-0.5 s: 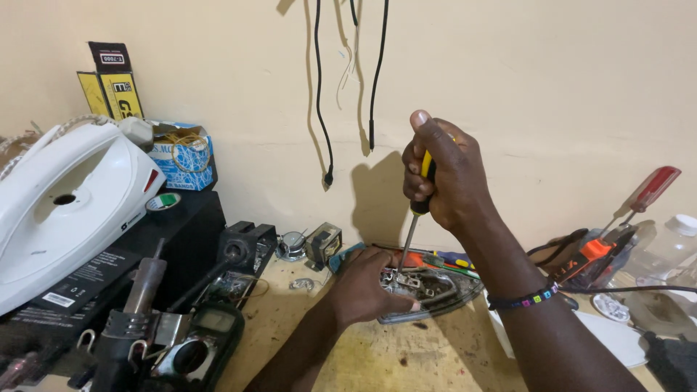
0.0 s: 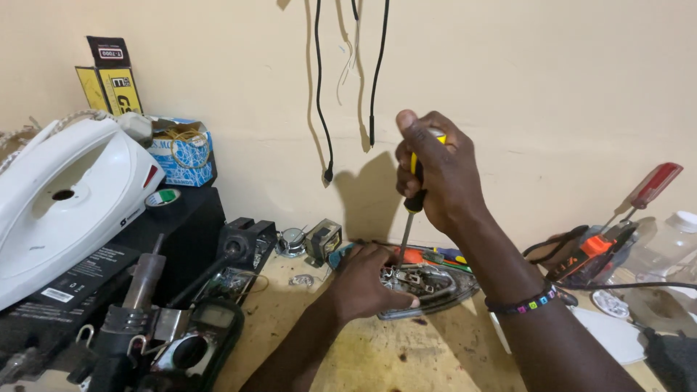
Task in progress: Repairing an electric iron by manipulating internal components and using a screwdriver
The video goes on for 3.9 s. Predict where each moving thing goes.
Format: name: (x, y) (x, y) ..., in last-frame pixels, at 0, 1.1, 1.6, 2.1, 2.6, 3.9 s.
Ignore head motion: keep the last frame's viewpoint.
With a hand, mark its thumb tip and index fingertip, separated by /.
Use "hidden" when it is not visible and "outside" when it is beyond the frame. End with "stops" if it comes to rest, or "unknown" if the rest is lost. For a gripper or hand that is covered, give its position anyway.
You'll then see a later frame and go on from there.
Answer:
left hand: (413, 304)/(400, 266) (417, 305)/(395, 268) (416, 307)/(401, 265) (427, 313)/(396, 262) (432, 309)/(399, 262) (438, 310)/(395, 263)
right hand: (403, 113)/(417, 144) (396, 135)/(380, 140) (390, 140)/(379, 145) (400, 147)/(366, 138) (384, 139)/(372, 140) (397, 156)/(412, 153)

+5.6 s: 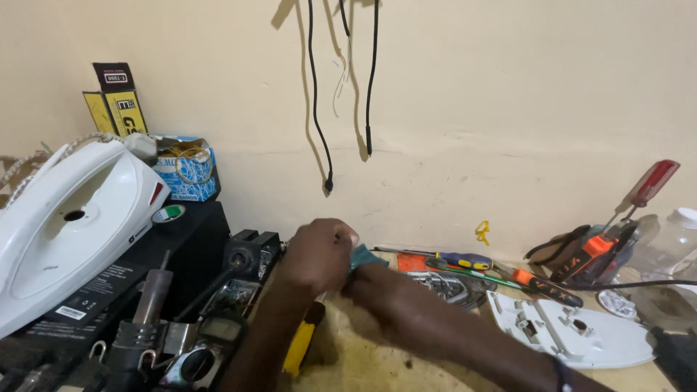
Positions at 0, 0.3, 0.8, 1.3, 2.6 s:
metal iron soleplate with wiring: (441, 290) (428, 297) (426, 300) (427, 302) (433, 301)
left hand: (348, 241)/(352, 252) (381, 282)/(384, 285) (409, 277)/(404, 285) (396, 279)/(405, 273) (390, 273)/(394, 278)
right hand: (337, 284)/(360, 247) (432, 262)/(425, 259) (448, 274)/(429, 272) (436, 275)/(432, 266) (438, 247)/(434, 245)

